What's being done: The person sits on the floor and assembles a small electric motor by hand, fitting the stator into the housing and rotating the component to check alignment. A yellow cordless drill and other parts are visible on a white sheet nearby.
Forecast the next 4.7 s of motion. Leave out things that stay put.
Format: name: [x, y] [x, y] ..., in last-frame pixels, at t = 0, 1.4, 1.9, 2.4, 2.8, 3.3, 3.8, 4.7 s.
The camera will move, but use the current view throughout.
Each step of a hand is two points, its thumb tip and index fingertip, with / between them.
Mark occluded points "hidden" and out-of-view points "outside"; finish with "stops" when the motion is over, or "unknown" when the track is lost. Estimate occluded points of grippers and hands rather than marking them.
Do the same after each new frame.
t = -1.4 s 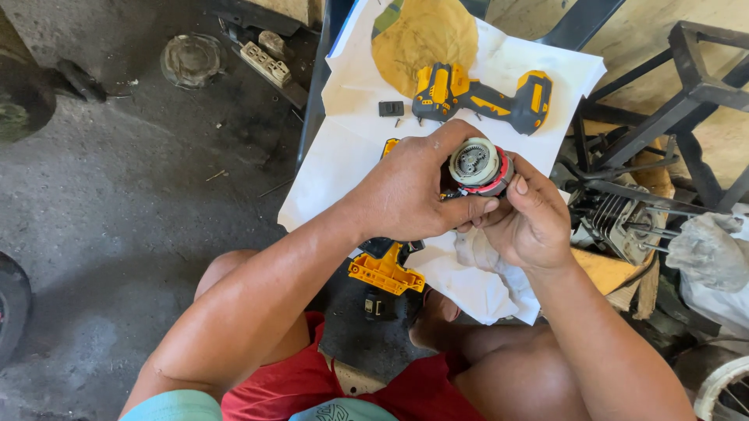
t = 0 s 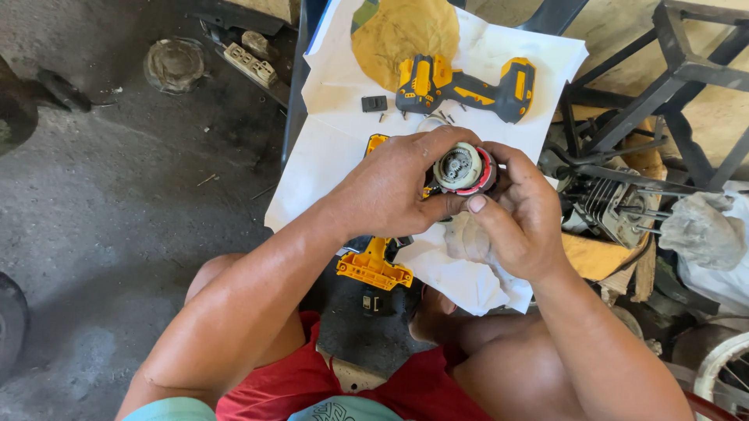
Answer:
electric motor with red ring and attached wiring: [465, 170] [462, 166] [469, 159] [468, 169] [472, 170] [463, 146] [448, 126] [490, 161]
left hand: [466, 200]/[476, 147] [468, 203]/[469, 151] [440, 176]/[470, 120] [444, 180]/[461, 132] [448, 186]/[460, 131] [455, 195]/[458, 106] [450, 154]/[450, 92] [385, 217]/[356, 162]
right hand: [474, 196]/[473, 150] [469, 192]/[479, 176] [478, 183]/[480, 153] [462, 200]/[487, 152] [464, 198]/[490, 154] [490, 163]/[475, 131] [475, 142]/[466, 131] [520, 179]/[507, 158]

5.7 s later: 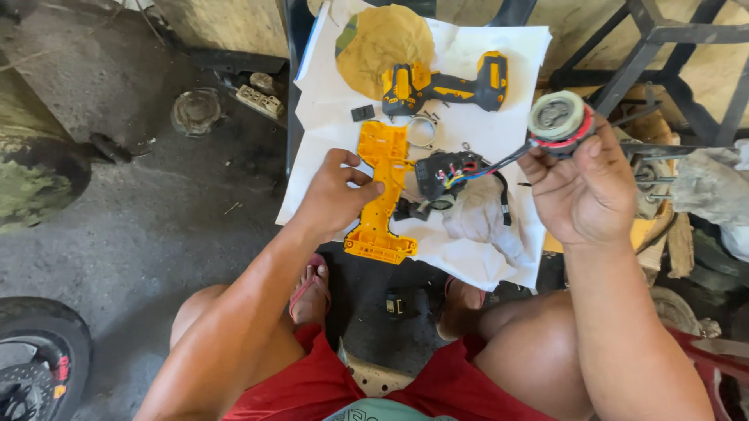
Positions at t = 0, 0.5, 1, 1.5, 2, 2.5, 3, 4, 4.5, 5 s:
electric motor with red ring and attached wiring: [561, 124] [544, 114] [511, 99] [500, 88] [514, 86] [516, 85] [509, 88] [473, 115] [463, 151] [482, 133]
open yellow drill housing half: [382, 192] [373, 181] [375, 169] [368, 176] stops
small black trigger switch: [410, 209] [396, 207] [385, 199] [377, 192] [353, 176] [363, 175] [379, 166] [369, 174] [362, 167] [362, 167]
left hand: [381, 183]/[360, 168] [367, 168]/[352, 167] [399, 201]/[388, 189] [382, 198]/[372, 194] [354, 152]/[354, 157] [359, 167]/[366, 155] [377, 175]/[377, 136] [355, 172]/[358, 148] [333, 159]/[330, 149] [387, 192]/[390, 118]
right hand: [590, 146]/[577, 108] [567, 134]/[558, 110] [530, 118]/[533, 107] [517, 104]/[525, 95] [533, 99]/[536, 95] [534, 97]/[537, 93] [532, 111]/[535, 83] [485, 143]/[501, 107] [471, 187]/[504, 137] [496, 163]/[513, 123]

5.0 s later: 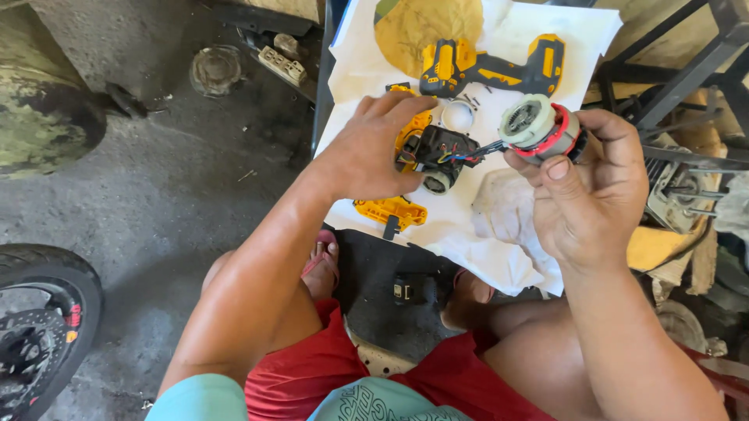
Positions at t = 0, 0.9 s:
electric motor with red ring and attached wiring: [542, 130] [390, 48]
left hand: [420, 181]/[433, 101] [406, 82]/[385, 24]
right hand: [554, 166]/[579, 122] [443, 163]/[462, 95]

